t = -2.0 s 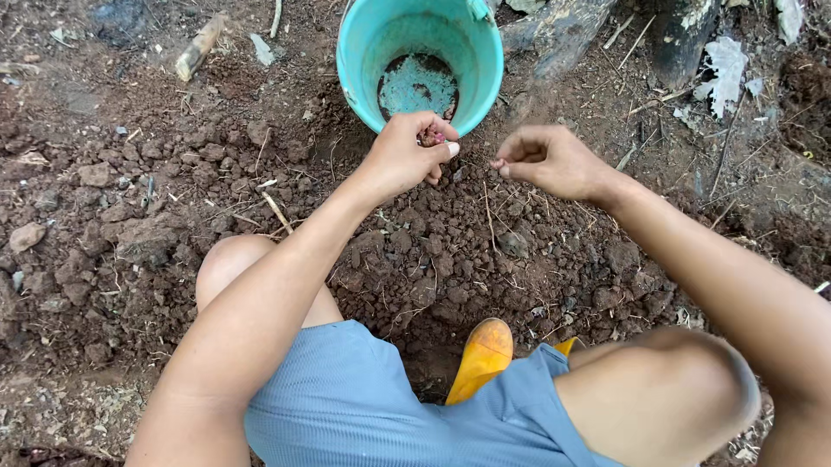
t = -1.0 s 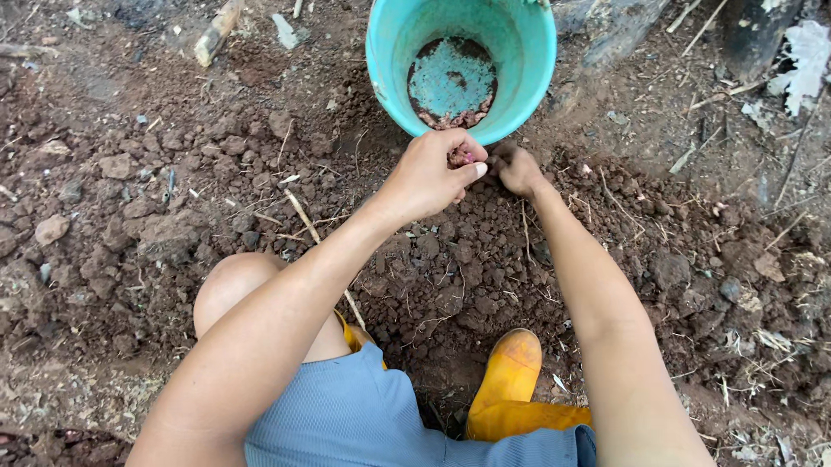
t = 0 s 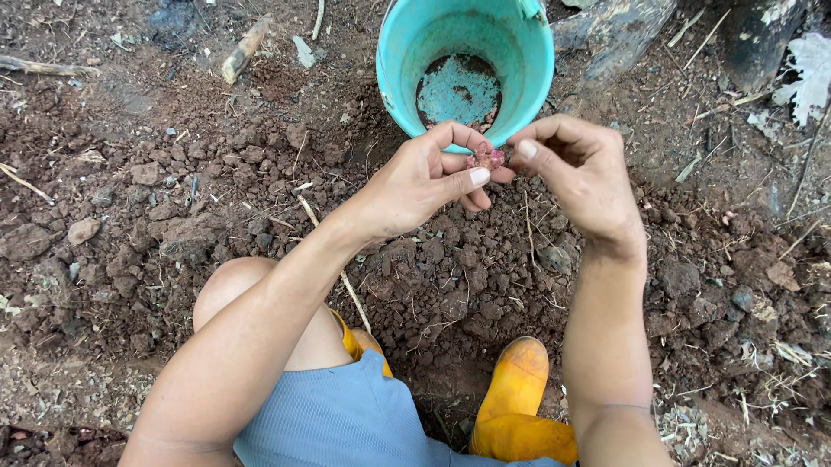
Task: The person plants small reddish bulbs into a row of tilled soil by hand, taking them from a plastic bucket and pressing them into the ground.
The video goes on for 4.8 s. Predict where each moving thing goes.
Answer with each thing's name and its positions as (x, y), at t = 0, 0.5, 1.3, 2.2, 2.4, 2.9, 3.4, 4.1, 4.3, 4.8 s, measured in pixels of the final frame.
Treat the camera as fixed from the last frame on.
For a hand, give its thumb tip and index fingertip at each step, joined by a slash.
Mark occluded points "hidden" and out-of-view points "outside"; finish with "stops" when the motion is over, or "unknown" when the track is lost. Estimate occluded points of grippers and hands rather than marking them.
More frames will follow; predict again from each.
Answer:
turquoise plastic bucket: (464, 67) (464, 67) (464, 67) (464, 67) (464, 67) (464, 67) (464, 67) (464, 67) (455, 76) (464, 87)
small reddish bulb: (488, 157) (477, 176) (477, 184) (427, 183) hidden hidden hidden hidden hidden hidden
left hand: (484, 174)/(492, 152) (478, 205)/(483, 164) (456, 199)/(471, 170) (414, 172)/(429, 158) (404, 168)/(424, 153) (403, 152)/(412, 145) (399, 160)/(416, 121) (405, 187)/(426, 151) (405, 193)/(426, 177) (427, 201)/(433, 189)
right hand: (518, 144)/(505, 145) (488, 181)/(485, 178) (480, 204)/(491, 172) (430, 195)/(431, 186) (423, 191)/(424, 185) (421, 158)/(425, 170) (416, 185)/(415, 182) (449, 125)/(441, 112) (454, 135)/(440, 117) (434, 134)/(436, 132)

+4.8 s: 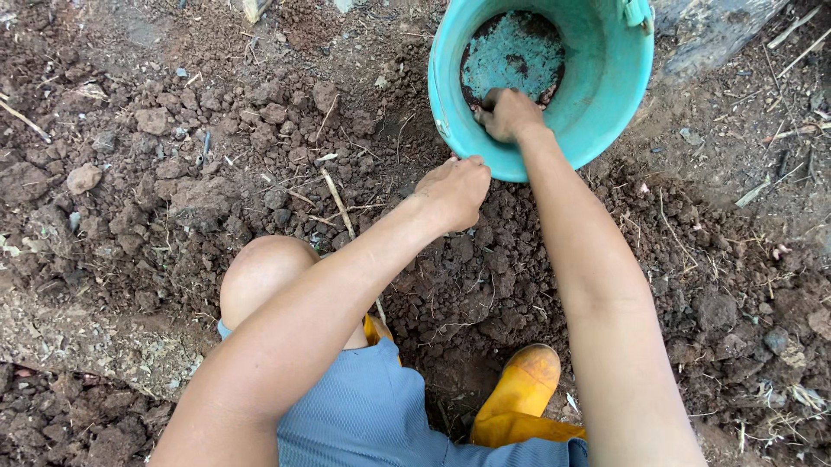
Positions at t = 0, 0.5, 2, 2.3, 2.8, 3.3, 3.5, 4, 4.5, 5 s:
turquoise plastic bucket: (538, 75) (538, 62) (528, 43) stops
small reddish bulb: hidden hidden (587, 188) (614, 202) (617, 195) (602, 200) (599, 201) (593, 193) (591, 199) (546, 189)
elongated pinkish bulb: hidden hidden (586, 166) (572, 164) (588, 181) (578, 186) (576, 176) (576, 167) (577, 167) (523, 149)
left hand: (471, 200)/(478, 185) (470, 196)/(480, 170) (580, 184)/(588, 155) (557, 183)/(570, 160) (581, 210)/(589, 175) (584, 217)/(585, 178) (581, 208)/(582, 170) (580, 200)/(577, 173) (578, 199)/(577, 167) (534, 171)/(529, 152)
right hand: (482, 115)/(484, 110) (491, 115)/(501, 113) (609, 192)/(604, 164) (613, 221)/(645, 171) (615, 212)/(646, 173) (589, 215)/(626, 181) (606, 215)/(629, 183) (617, 197)/(613, 186) (614, 205)/(618, 188) (558, 197)/(567, 179)

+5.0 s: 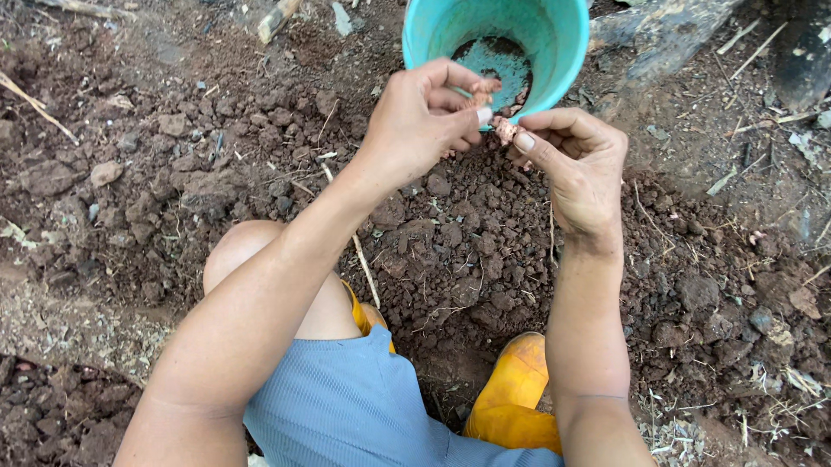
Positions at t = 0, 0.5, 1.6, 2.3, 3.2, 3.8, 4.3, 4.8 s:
elongated pinkish bulb: (483, 92) (457, 75) (466, 81) (512, 127) (521, 121) (522, 117) (492, 114) hidden
left hand: (493, 110)/(489, 96) (436, 81)/(429, 68) (441, 80)/(445, 71) (511, 140)/(519, 111) (521, 109)/(522, 127) (518, 124)/(525, 104) (463, 90)/(468, 100) (371, 61)/(370, 63)
right hand: (516, 136)/(523, 122) (423, 147)/(424, 153) (421, 134)/(421, 128) (546, 121)/(551, 114) (558, 126)/(558, 116) (543, 135)/(559, 111) (498, 108)/(497, 97) (367, 127)/(378, 137)

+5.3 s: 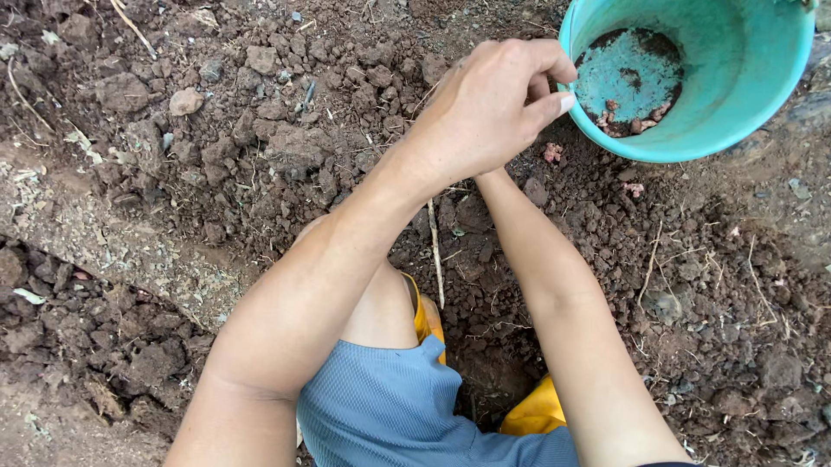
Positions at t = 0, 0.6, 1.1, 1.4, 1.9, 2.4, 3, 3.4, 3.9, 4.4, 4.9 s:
left hand: (568, 100)/(568, 89) (609, 156)/(616, 142) (575, 258)/(577, 235) (588, 243)/(589, 213) (607, 271)/(606, 224) (607, 258)/(607, 215) (640, 245)/(641, 195) (533, 226)/(531, 193) (555, 271)/(545, 232) (563, 231)/(562, 223) (538, 179)/(553, 143)
right hand: (463, 141)/(466, 139) (559, 199)/(546, 186) (677, 294)/(678, 255) (647, 304)/(638, 251) (623, 290)/(615, 246) (632, 254)/(618, 241) (642, 227)/(640, 197) (591, 244)/(577, 213) (606, 279)/(559, 242) (587, 238)/(563, 225) (583, 198)/(563, 151)

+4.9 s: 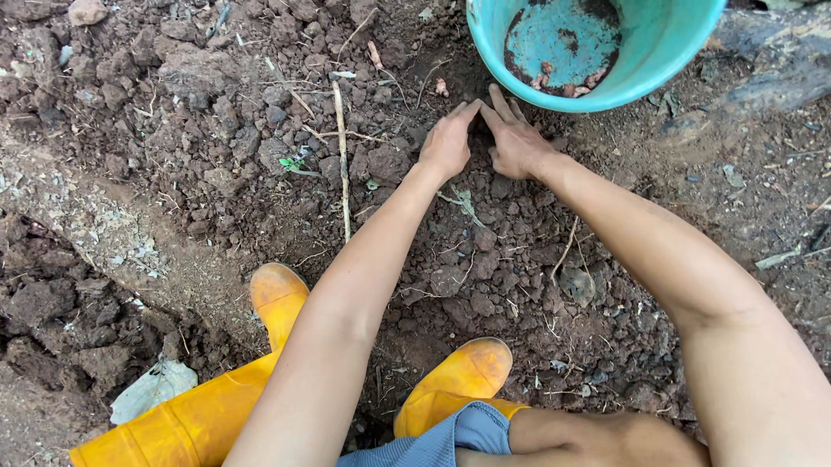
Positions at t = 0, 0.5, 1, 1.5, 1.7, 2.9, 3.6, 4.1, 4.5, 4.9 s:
left hand: (460, 138)/(477, 100) (417, 173)/(413, 137) (427, 171)/(424, 135) (440, 157)/(441, 126) (439, 139)/(444, 125) (451, 104)/(464, 89) (329, 108)/(347, 101) (336, 104)/(342, 109) (342, 102)/(344, 108) (341, 119)/(341, 109)
right hand: (495, 156)/(479, 103) (460, 175)/(441, 140) (455, 202)/(441, 156) (464, 185)/(456, 142) (468, 156)/(466, 134) (432, 160)/(436, 137) (381, 147)/(384, 127) (443, 88)/(444, 70) (372, 101)/(374, 73) (341, 135)/(349, 116)

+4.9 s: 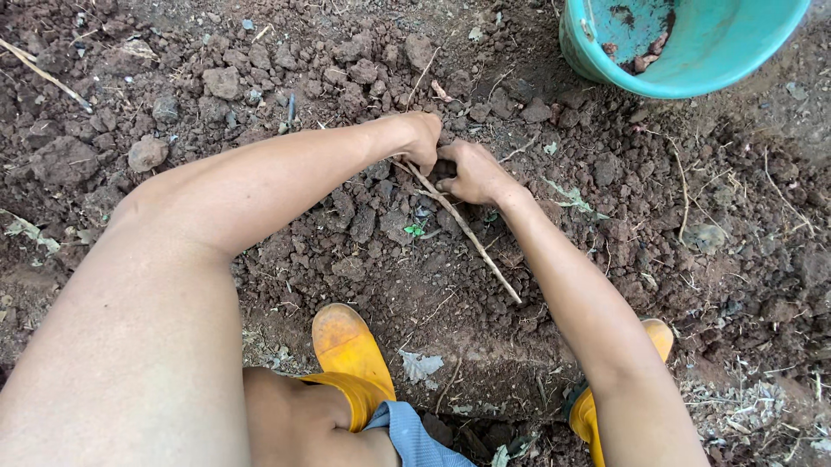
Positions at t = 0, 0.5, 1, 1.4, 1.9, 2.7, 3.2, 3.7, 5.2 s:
turquoise plastic bucket: (678, 29) (678, 29) (678, 29) (678, 29) (678, 29) (678, 0) (644, 24) (605, 71) (632, 77)
left hand: (428, 173)/(422, 162) (438, 109)/(448, 100) (414, 104)/(443, 85) (418, 112)/(438, 96) (416, 114)/(434, 98) (461, 59)/(481, 64) (554, 57)/(527, 31) (479, 99)/(493, 82) (500, 99)/(522, 60)
right hand: (439, 190)/(437, 167) (445, 120)/(451, 86) (450, 120)/(448, 93) (494, 115)/(494, 79) (518, 122)/(510, 97) (654, 66)/(647, 67) (606, 144)/(640, 109) (664, 165)/(717, 139) (545, 124)/(526, 111)

